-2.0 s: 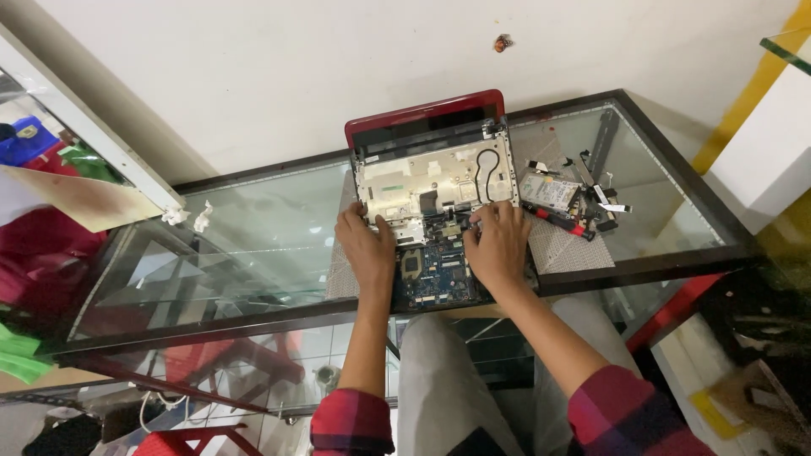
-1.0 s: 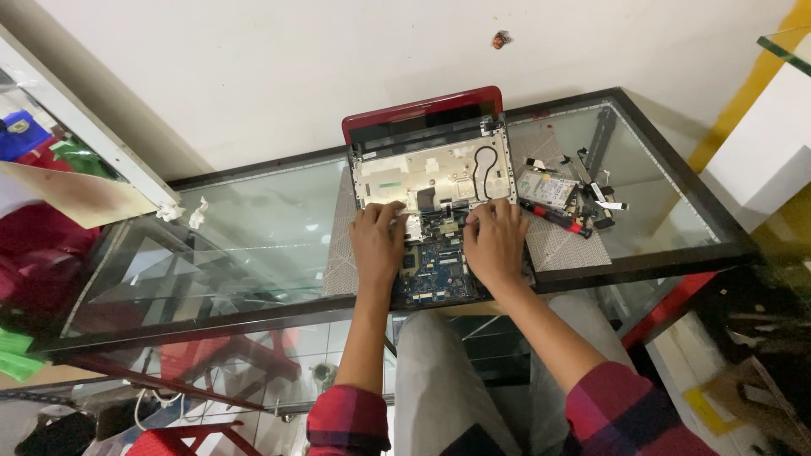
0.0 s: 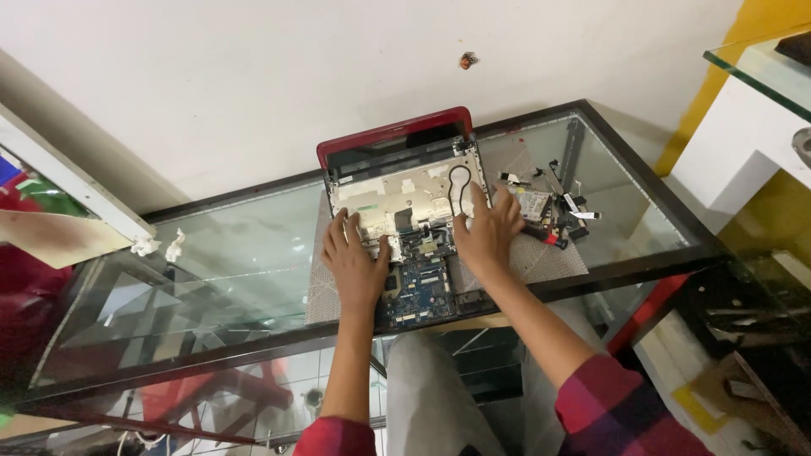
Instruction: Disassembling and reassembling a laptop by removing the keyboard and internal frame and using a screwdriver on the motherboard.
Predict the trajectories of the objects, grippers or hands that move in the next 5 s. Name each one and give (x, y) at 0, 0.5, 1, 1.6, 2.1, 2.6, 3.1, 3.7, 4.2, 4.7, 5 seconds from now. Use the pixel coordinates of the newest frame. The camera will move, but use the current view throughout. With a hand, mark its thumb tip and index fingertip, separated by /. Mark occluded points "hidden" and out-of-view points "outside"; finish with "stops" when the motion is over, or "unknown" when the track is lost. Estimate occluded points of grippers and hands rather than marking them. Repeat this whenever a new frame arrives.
silver laptop keyboard top cover: (407, 203) (406, 202) (394, 204) (392, 198) (396, 203) (397, 204) (396, 208) (396, 213) (398, 212) (393, 215) (389, 222)
left hand: (384, 238)/(358, 217) (381, 240)/(349, 213) (356, 238)/(305, 213) (346, 245)/(301, 216) (348, 248)/(303, 216) (351, 247)/(304, 215) (352, 247)/(306, 216) (347, 250)/(303, 218) (355, 247)/(307, 216) (351, 243)/(303, 226) (346, 243)/(289, 246)
right hand: (464, 216)/(473, 185) (466, 194)/(489, 169) (455, 189)/(468, 175) (450, 205)/(469, 174) (458, 208)/(470, 167) (485, 168)/(478, 175) (447, 174)/(462, 177) (446, 217)/(466, 179) (450, 237)/(490, 168) (427, 222)/(417, 199) (443, 194)/(444, 164)

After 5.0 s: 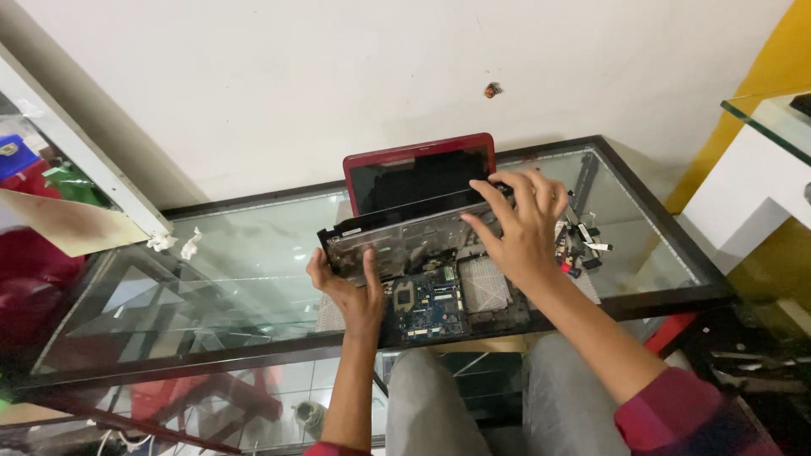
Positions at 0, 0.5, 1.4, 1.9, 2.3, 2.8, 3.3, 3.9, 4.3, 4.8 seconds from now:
silver laptop keyboard top cover: (416, 234) (428, 195) (613, 174) (612, 199) (580, 196) (562, 214) stops
red and black screwdriver: (565, 267) (565, 267) (565, 267) (565, 267) (565, 267) (517, 244) (529, 249) (528, 272) (550, 307) (506, 292)
left hand: (368, 253)/(314, 252) (370, 263)/(364, 269) (559, 295)/(562, 269) (433, 308)/(425, 287) stops
right hand: (467, 212)/(471, 184) (399, 352)/(422, 260) (570, 238)/(621, 231) (582, 238)/(605, 294) (559, 217)/(578, 235) (523, 241)/(517, 240) (529, 255)/(533, 241) (537, 278)/(542, 292) (540, 295)/(566, 308) (502, 285)/(504, 297)

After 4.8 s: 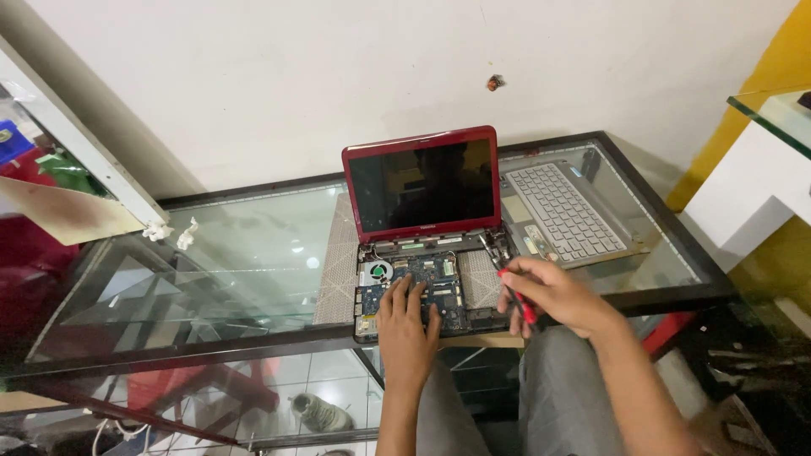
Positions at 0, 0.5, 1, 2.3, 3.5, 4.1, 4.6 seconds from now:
red and black screwdriver: (511, 288) (457, 274) (459, 282) (405, 238) (372, 238) (371, 226) (365, 231)
left hand: (433, 305)/(424, 284) (420, 301)/(409, 280) (395, 280)/(379, 264) (387, 279)/(383, 264) (387, 281)/(383, 266) (382, 262)/(381, 243) (390, 244)/(385, 241)
right hand: (502, 281)/(503, 292) (460, 288)/(451, 262) (462, 294)/(454, 275) (425, 231)/(422, 223) (379, 238)/(379, 226) (367, 230)/(385, 226) (373, 227)/(363, 207)

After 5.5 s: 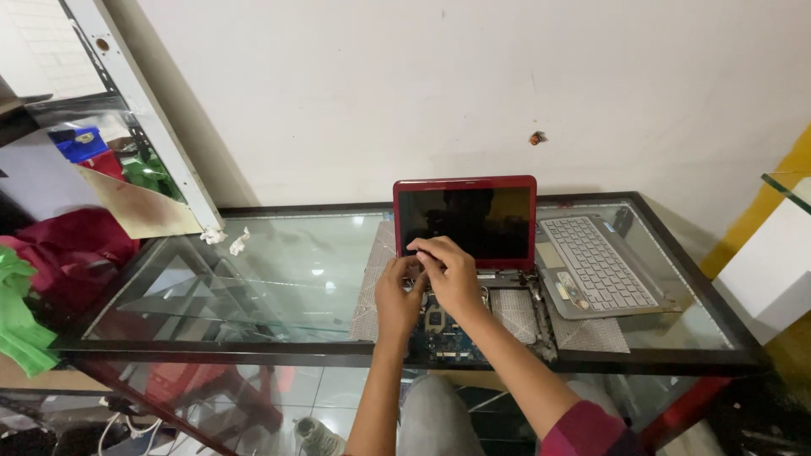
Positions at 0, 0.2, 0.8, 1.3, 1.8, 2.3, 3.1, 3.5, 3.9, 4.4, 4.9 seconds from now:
left hand: (428, 275)/(423, 263) (426, 276)/(418, 264) (434, 274)/(426, 258) (431, 274)/(429, 262) (419, 275)/(419, 281) (423, 274)/(419, 259) (431, 271)/(429, 255) (426, 270)/(424, 255) (427, 264)/(424, 252) (424, 267)/(426, 255) (429, 272)/(426, 260)
right hand: (420, 252)/(410, 243) (415, 255)/(401, 248) (428, 252)/(427, 247) (421, 252)/(419, 248) (407, 263)/(401, 247) (421, 256)/(411, 239) (423, 255)/(416, 233) (423, 252)/(410, 239) (415, 256)/(407, 243) (429, 248)/(421, 230) (425, 252)/(412, 237)

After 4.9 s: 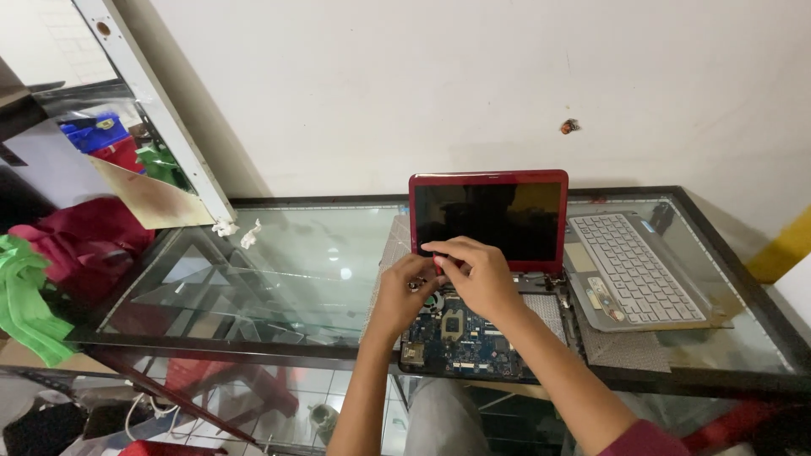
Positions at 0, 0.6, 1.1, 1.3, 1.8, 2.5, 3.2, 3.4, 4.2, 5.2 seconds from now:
left hand: (444, 279)/(441, 266) (442, 276)/(443, 262) (440, 279)/(441, 267) (445, 284)/(443, 262) (446, 278)/(440, 263) (445, 277)/(442, 263) (446, 280)/(442, 267) (448, 285)/(439, 267) (453, 294)/(434, 276) (418, 309)/(405, 288)

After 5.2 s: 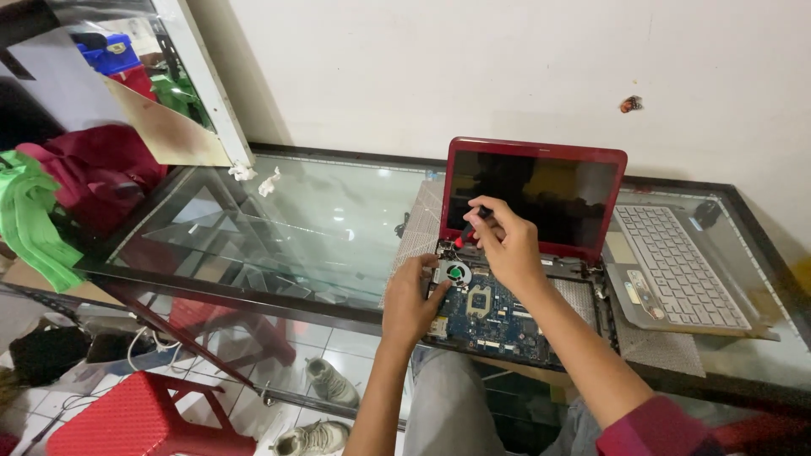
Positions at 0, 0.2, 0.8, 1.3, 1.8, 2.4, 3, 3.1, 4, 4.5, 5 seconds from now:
red and black screwdriver: (470, 229) (469, 230) (450, 218) (465, 217) (460, 225) (456, 230) (449, 237) (449, 233) (458, 230) stops
left hand: (448, 283)/(436, 259) (448, 285)/(436, 260) (456, 236)/(457, 220) (465, 237)/(457, 225) (543, 351)/(537, 340) (609, 377)/(620, 374) (595, 379)/(592, 379) (592, 375)/(601, 371) (607, 396)/(621, 392) (460, 254)/(442, 232) (461, 240)/(462, 218)
right hand: (476, 218)/(472, 205) (474, 222)/(468, 204) (458, 216)/(438, 200) (463, 218)/(462, 198) (463, 215)/(461, 200) (457, 226)/(455, 214) (447, 235)/(441, 223) (449, 229)/(443, 216) (460, 223)/(457, 211) (462, 223)/(453, 207) (444, 233)/(442, 216)

